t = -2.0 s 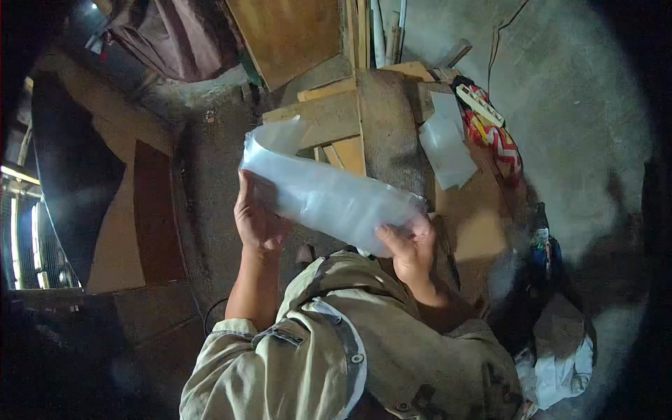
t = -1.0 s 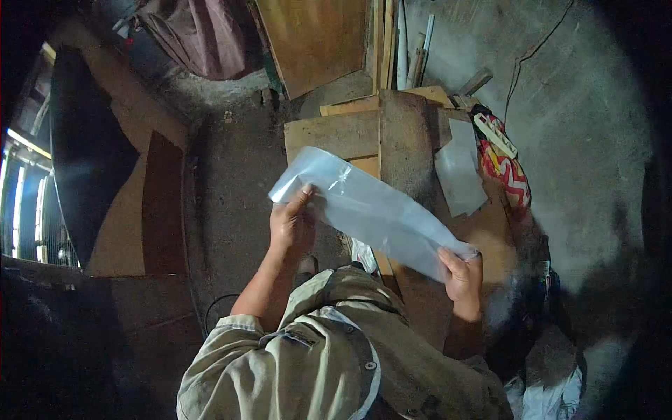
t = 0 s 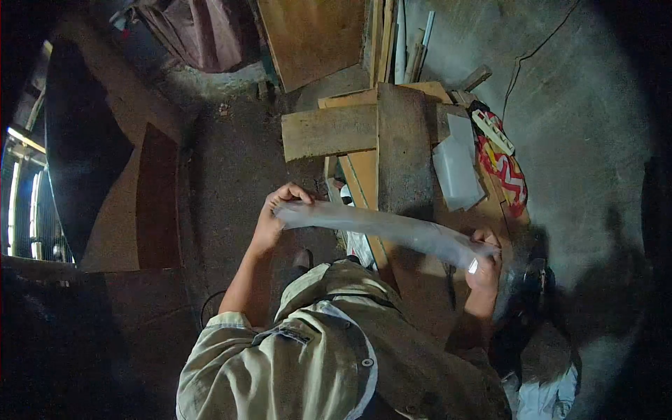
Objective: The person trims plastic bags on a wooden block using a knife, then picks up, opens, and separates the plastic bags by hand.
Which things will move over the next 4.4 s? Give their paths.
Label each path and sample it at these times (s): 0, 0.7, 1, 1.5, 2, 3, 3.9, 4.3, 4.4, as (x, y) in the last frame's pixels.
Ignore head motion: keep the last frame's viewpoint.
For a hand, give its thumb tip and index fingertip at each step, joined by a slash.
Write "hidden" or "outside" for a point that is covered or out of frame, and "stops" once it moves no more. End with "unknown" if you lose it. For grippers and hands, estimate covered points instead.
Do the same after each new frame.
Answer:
stack of clear plastic bags: (383, 225) (386, 226) (387, 211) (359, 242) (380, 218) (368, 219) (372, 220) (371, 200) (367, 197)
left hand: (299, 212)/(303, 201) (304, 210)/(305, 201) (319, 200)/(324, 193) (355, 218)/(363, 205) (367, 212)/(372, 207) (362, 218)/(368, 214) (355, 209)/(363, 221) (344, 191)/(356, 200) (341, 185)/(351, 196)
right hand: (479, 246)/(476, 239) (470, 247)/(475, 230) (462, 239)/(467, 223) (379, 244)/(387, 207) (405, 203)/(402, 194) (403, 221)/(406, 205) (422, 199)/(423, 191) (491, 191)/(489, 186) (518, 191)/(516, 186)

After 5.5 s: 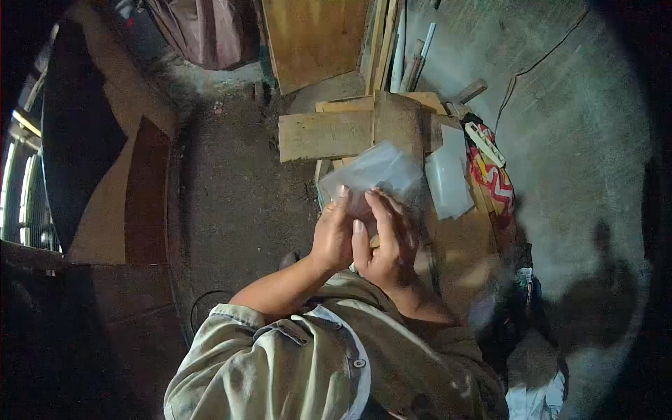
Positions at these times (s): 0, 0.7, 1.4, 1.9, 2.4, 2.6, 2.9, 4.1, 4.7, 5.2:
stack of clear plastic bags: (372, 178) (375, 195) (376, 218) (374, 214) (374, 218) (374, 214) (373, 216) (371, 217) (366, 216) (370, 225)
left hand: (339, 189)/(367, 188) (355, 199)/(364, 206) (367, 217)/(374, 214) (368, 223)/(375, 218) (370, 233)/(375, 227) (368, 234)/(372, 229) (366, 239)/(369, 235) (364, 232)/(368, 233) (352, 222)/(358, 224) (358, 248)/(362, 241)
right hand: (362, 221)/(373, 193) (407, 207)/(409, 197) (398, 209)/(397, 206) (393, 213)/(393, 206) (408, 202)/(416, 189) (403, 207)/(404, 200) (408, 205)/(407, 200) (384, 216)/(414, 179) (392, 252)/(387, 220) (419, 226)/(416, 207)

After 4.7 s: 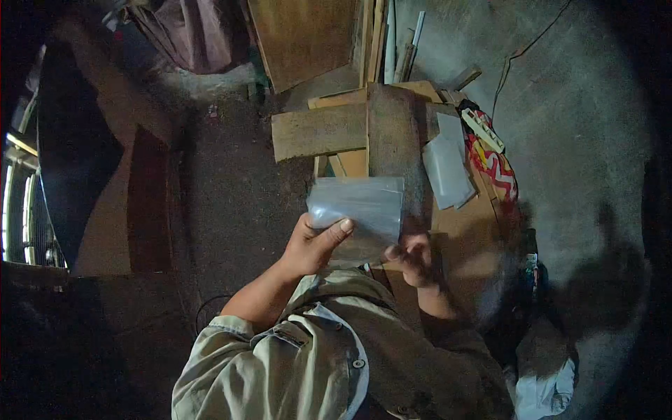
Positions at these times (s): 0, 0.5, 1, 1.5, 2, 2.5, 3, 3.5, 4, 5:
stack of clear plastic bags: (359, 212) (363, 222) (363, 223) (362, 223) (362, 223) (361, 223) (362, 230) (361, 251) stops
left hand: (345, 220)/(352, 221) (353, 246)/(357, 238) (354, 246)/(358, 244) (354, 244)/(354, 246) (357, 245)/(356, 246) (356, 243)/(356, 244) (356, 251)/(357, 248) (357, 273)/(366, 266) (355, 271)/(358, 267) (347, 269)/(354, 266)
right hand: (389, 247)/(382, 215) (414, 220)/(410, 200) (408, 215)/(408, 201) (403, 220)/(404, 206) (397, 221)/(397, 207) (397, 221)/(396, 207) (394, 238)/(395, 219) (379, 250)/(372, 225) (386, 239)/(369, 233) (382, 254)/(375, 243)

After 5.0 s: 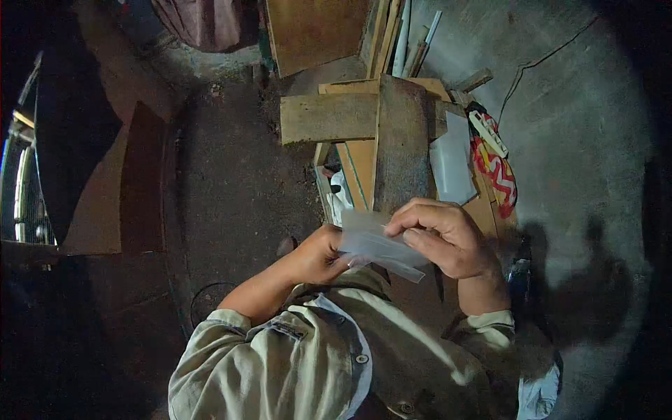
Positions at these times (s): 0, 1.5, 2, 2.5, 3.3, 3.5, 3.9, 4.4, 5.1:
stack of clear plastic bags: (376, 243) (374, 238) (375, 237) (376, 234) (380, 230) (380, 222) (385, 208) (370, 190) (356, 184)
left hand: (360, 259)/(367, 255) (361, 255)/(366, 254) (359, 255)/(366, 253) (359, 254)/(368, 250) (364, 246)/(368, 244) (364, 242)/(365, 239) (368, 229)/(370, 234) (359, 203)/(364, 201) (294, 141)/(311, 138)
right hand: (404, 245)/(397, 233) (395, 239)/(395, 226) (396, 237)/(403, 227) (396, 242)/(399, 206) (410, 215)/(418, 174) (418, 221)/(416, 180) (393, 222)/(395, 208) (375, 236)/(386, 209) (421, 234)/(426, 220)

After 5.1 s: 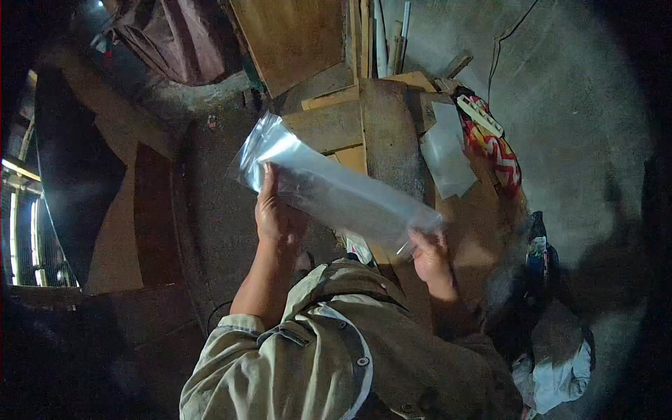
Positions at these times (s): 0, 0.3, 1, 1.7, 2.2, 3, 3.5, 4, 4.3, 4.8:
stack of clear plastic bags: (336, 194) (342, 194) (373, 213) (387, 225) (382, 215) (384, 216) (375, 210) (376, 217) stops
left hand: (266, 165)/(285, 159) (265, 170)/(279, 163) (288, 198)/(289, 193) (306, 217)/(310, 208) (319, 215)/(325, 195) (374, 218)/(376, 202) (366, 208)/(370, 204) stops
right hand: (414, 232)/(418, 217) (418, 229)/(418, 217) (469, 239)/(467, 232) (479, 240)/(480, 223) (467, 229)/(474, 212) (411, 206)/(405, 199) (410, 206)/(423, 185) (417, 200)/(425, 188) (418, 196)/(420, 183) (409, 192)/(407, 185)

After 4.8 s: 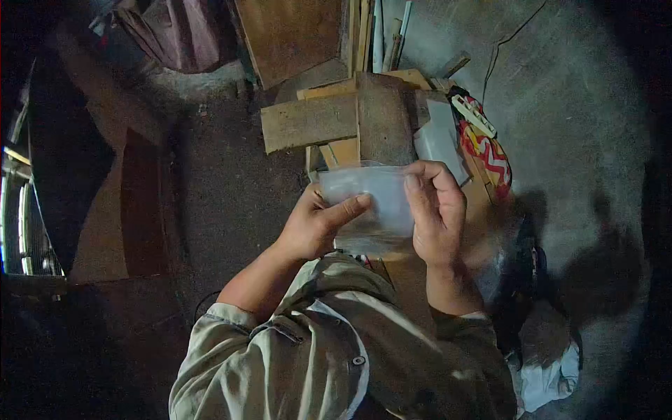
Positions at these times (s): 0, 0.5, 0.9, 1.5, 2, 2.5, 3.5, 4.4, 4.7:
stack of clear plastic bags: (373, 203) (373, 205) (372, 210) (375, 209) (367, 201) (366, 204) (361, 202) (332, 183) (362, 189)
left hand: (367, 196)/(371, 192) (364, 201)/(370, 196) (363, 205)/(368, 205) (359, 210)/(362, 211) (347, 197)/(352, 196) (349, 198)/(355, 199) (342, 195)/(348, 195) (316, 173)/(324, 178) (343, 180)/(352, 184)
right hand: (410, 179)/(408, 172) (410, 179)/(411, 176) (418, 179)/(407, 179) (435, 164)/(426, 165) (425, 183)/(423, 169) (419, 171)/(416, 174) (427, 183)/(428, 180) (529, 209)/(525, 205) (413, 210)/(417, 202)

